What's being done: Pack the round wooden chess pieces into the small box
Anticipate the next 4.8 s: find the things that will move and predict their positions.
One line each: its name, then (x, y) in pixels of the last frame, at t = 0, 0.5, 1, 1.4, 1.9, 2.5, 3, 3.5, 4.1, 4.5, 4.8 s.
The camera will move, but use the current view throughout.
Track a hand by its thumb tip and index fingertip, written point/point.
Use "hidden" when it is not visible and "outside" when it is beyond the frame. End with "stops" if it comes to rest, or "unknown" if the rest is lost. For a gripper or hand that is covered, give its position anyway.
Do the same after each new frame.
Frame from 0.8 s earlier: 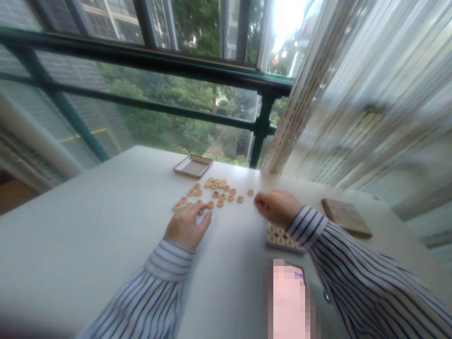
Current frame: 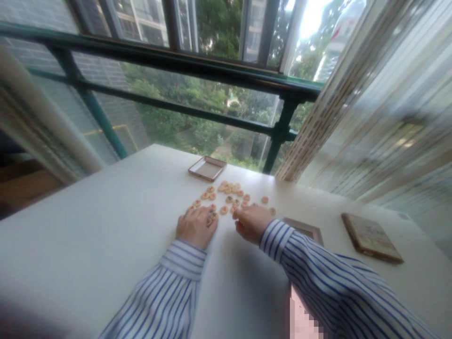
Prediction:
round wooden chess piece with dark character: (211, 216) (211, 216) (216, 212) (228, 217) (252, 229) (282, 236) (303, 237) (311, 235) (313, 242) stops
left hand: (215, 218)/(214, 210) (215, 217)/(216, 210) (219, 215)/(217, 205) (228, 222)/(228, 210) (253, 233)/(251, 220) (282, 241)/(282, 226) (301, 245)/(302, 229) (311, 242)/(312, 228) (313, 249)/(314, 235) (315, 250)/(314, 241) (314, 246)/(314, 240)
right hand: (240, 224)/(235, 219) (238, 226)/(234, 221) (243, 225)/(239, 219) (260, 223)/(254, 218) (287, 233)/(280, 227) (310, 244)/(303, 240) (320, 245)/(314, 239) (328, 242)/(321, 237) (321, 249)/(315, 243) stops

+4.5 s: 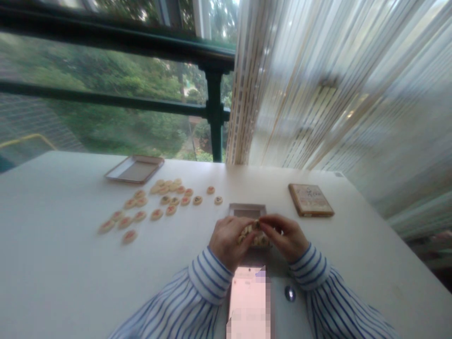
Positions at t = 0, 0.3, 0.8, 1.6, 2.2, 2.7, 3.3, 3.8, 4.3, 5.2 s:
round wooden chess piece with dark character: (256, 225) (255, 224) (256, 225) (265, 227) (263, 228) stops
left hand: (255, 233)/(255, 223) (252, 229)/(254, 222) (251, 228)/(253, 222) (230, 215)/(229, 212) stops
right hand: (263, 227)/(258, 223) (262, 230)/(258, 223) (259, 236)/(256, 222) (268, 231)/(265, 221) stops

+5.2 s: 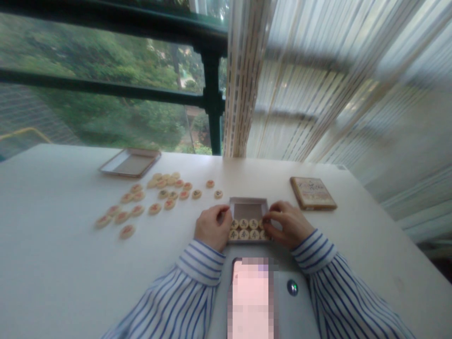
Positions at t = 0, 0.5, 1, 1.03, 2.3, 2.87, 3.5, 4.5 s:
left hand: (229, 212)/(229, 209) (229, 212)/(229, 209) (229, 212)/(229, 209) (229, 212)/(229, 209) (228, 213)/(229, 209) (227, 214)/(228, 209) (212, 211)/(212, 205) (154, 201)/(158, 193)
right hand: (266, 226)/(263, 221) (267, 226)/(263, 221) (267, 226)/(264, 221) (267, 226)/(264, 220) (273, 221)/(267, 209) (272, 221)/(267, 209) (266, 210)/(262, 206) (199, 196)/(195, 188)

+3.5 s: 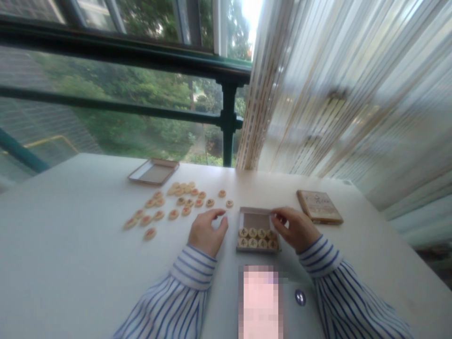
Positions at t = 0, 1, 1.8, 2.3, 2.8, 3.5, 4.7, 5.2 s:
round wooden chess piece with dark character: (189, 202) (189, 202) (189, 204) (191, 203) (192, 201) (193, 202) (218, 213) (234, 217)
left hand: (225, 219)/(225, 213) (175, 207)/(179, 200) (173, 209)/(178, 201) (173, 210)/(178, 200) (173, 209)/(177, 201) (178, 207)/(183, 200) (214, 212)/(218, 208) (230, 218)/(231, 214)
right hand: (275, 220)/(271, 216) (214, 205)/(210, 197) (194, 206)/(189, 200) (193, 208)/(189, 202) (193, 205)/(190, 200) (196, 206)/(192, 198) (222, 218)/(218, 208) (237, 224)/(232, 212)

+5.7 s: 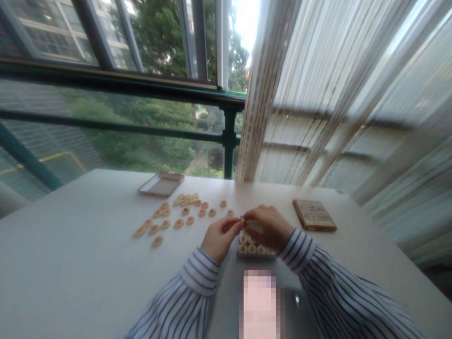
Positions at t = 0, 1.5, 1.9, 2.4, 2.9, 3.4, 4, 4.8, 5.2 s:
round wooden chess piece with dark character: (244, 223) (267, 221) (269, 223) (269, 227) (269, 229) stops
right hand: (248, 231)/(244, 220) (270, 228)/(266, 220) (272, 230)/(268, 224) (271, 231)/(268, 227) (269, 232)/(269, 229) (269, 232)/(270, 232) stops

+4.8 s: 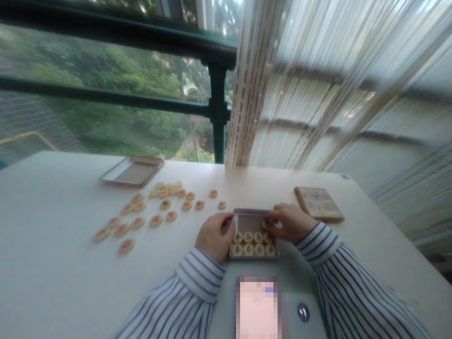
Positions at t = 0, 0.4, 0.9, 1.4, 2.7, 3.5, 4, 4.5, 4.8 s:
left hand: (234, 223)/(234, 217) (234, 223)/(234, 217) (235, 223)/(235, 217) (235, 222)/(235, 217) (234, 222)/(234, 217) (235, 222)/(234, 216) (234, 222)/(234, 217) (233, 222)/(233, 216) (225, 219)/(225, 211)
right hand: (268, 227)/(268, 226) (268, 228)/(269, 227) (269, 228)/(267, 225) (270, 229)/(266, 226) (270, 228)/(266, 226) (273, 219)/(269, 209) (272, 222)/(266, 209) (273, 217)/(268, 208) (269, 212)/(265, 206)

